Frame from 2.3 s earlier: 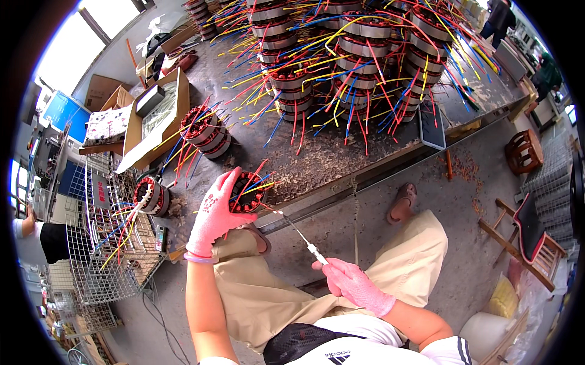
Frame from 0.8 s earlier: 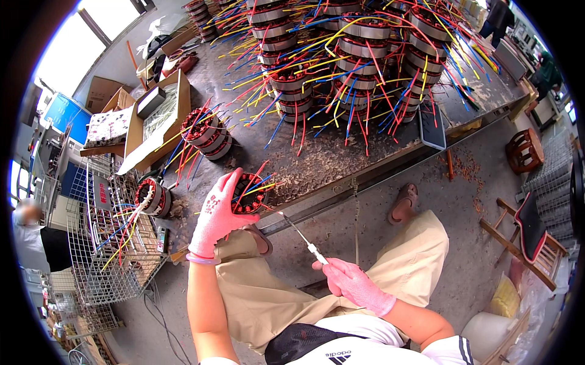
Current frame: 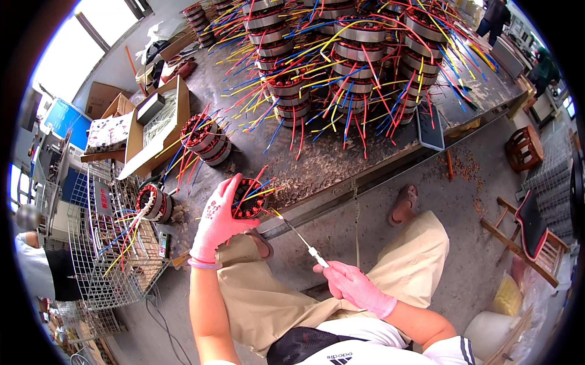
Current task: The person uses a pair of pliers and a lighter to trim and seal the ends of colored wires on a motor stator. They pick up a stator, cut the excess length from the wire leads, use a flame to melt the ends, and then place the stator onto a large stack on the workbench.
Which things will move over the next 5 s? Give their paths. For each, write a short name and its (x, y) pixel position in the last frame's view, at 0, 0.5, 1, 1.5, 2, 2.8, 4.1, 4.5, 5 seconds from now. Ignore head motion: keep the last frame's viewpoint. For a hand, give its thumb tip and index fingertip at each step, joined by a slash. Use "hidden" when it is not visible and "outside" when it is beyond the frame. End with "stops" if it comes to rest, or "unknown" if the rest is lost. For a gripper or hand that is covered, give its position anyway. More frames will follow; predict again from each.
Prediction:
left hand: (253, 223)/(238, 174) (254, 226)/(248, 176) stops

